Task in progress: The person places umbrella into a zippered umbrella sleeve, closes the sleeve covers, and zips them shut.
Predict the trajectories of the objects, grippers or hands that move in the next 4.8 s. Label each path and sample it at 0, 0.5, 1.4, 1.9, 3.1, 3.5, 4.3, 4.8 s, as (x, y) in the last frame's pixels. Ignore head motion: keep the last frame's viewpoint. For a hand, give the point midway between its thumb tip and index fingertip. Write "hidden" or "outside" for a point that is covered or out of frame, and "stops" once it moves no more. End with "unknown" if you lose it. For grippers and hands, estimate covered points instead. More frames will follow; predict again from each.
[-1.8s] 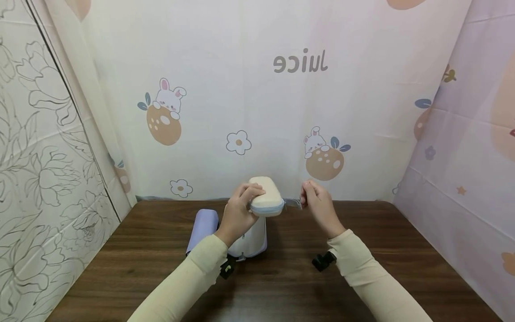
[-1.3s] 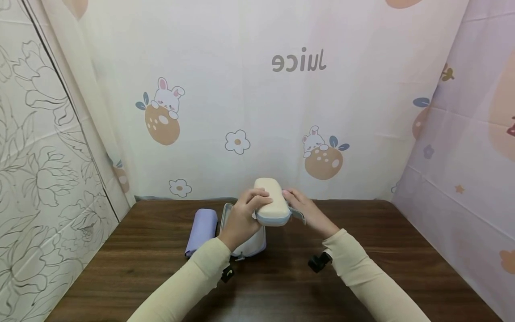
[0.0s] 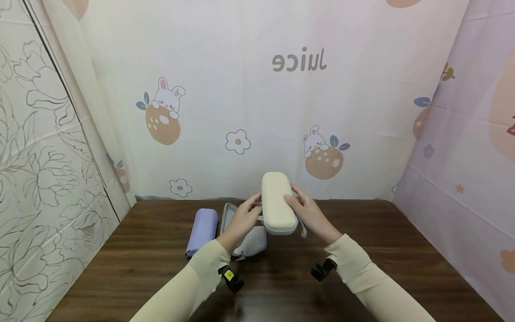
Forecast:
cream zippered umbrella case: (278, 203) (284, 206) (296, 221) (294, 227) (293, 232) stops
left hand: (271, 199) (282, 204) (296, 223) (295, 228) (293, 232) (295, 228) (274, 214) (247, 209)
right hand: (297, 188) (303, 195) (314, 212) (311, 221) (308, 230) (308, 226) (288, 215) (276, 215)

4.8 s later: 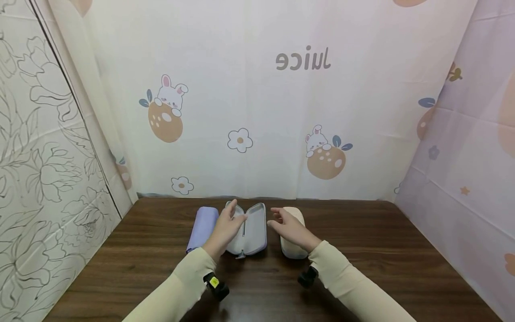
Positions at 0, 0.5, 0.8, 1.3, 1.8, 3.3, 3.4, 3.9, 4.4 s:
left hand: (248, 208) (238, 216) (233, 221) (230, 227) (229, 232) (231, 236) (232, 235) (215, 222) (217, 225)
right hand: (277, 215) (274, 218) (273, 221) (269, 226) (267, 221) (262, 220) stops

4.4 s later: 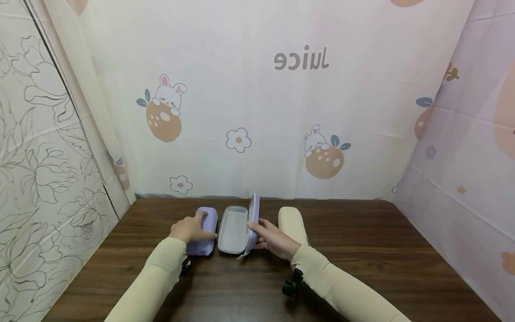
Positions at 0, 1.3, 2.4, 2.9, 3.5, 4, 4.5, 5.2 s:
folded purple umbrella: (203, 231) (220, 219) (234, 228) (234, 228) (231, 230) hidden hidden hidden
left hand: (216, 225) (235, 214) (249, 225) (247, 222) (237, 211) (236, 216) (232, 223) (236, 227)
right hand: (259, 221) (260, 222) (258, 222) (257, 220) (252, 220) (247, 228) stops

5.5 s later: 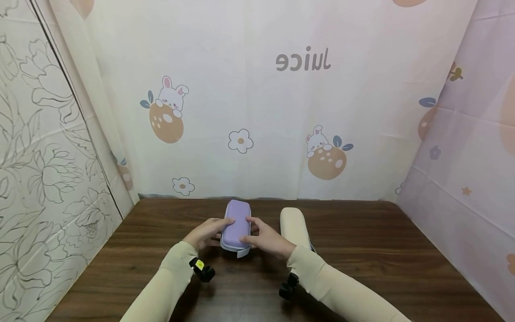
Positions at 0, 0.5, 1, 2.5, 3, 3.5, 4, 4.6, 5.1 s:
purple zippered umbrella case: (236, 224) (237, 219) (241, 216) (250, 221) (259, 212) (260, 209) (259, 208) (259, 204) (260, 203)
left hand: (240, 224) (241, 215) (245, 212) (257, 213) (260, 215) (260, 211) (259, 208) stops
right hand: (251, 229) (256, 220) (266, 216) (276, 217) (281, 212) (279, 210) (265, 214) (264, 215) (266, 211)

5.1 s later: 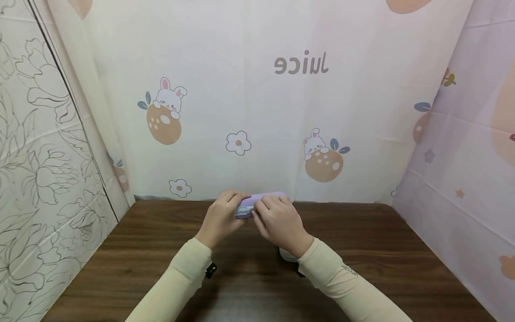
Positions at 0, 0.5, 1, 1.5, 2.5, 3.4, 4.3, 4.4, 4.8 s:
right hand: (264, 213) (267, 214) (273, 212) (279, 210) (289, 206) (295, 204) (299, 202) stops

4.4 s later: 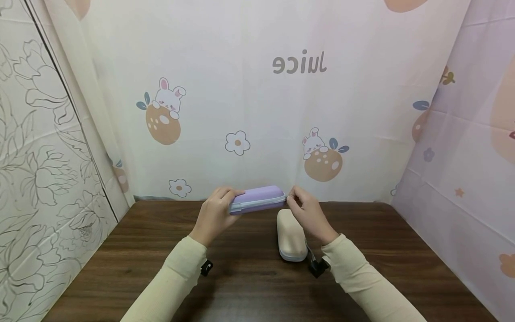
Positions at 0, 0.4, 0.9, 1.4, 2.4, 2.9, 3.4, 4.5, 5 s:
left hand: (250, 203) (251, 203) (250, 202) (252, 201) (257, 204) (261, 204) (263, 205) (259, 203) (260, 202)
right hand: (298, 201) (298, 199) (298, 196) (285, 195) (280, 202) (275, 205) (271, 207) (265, 217) (268, 211)

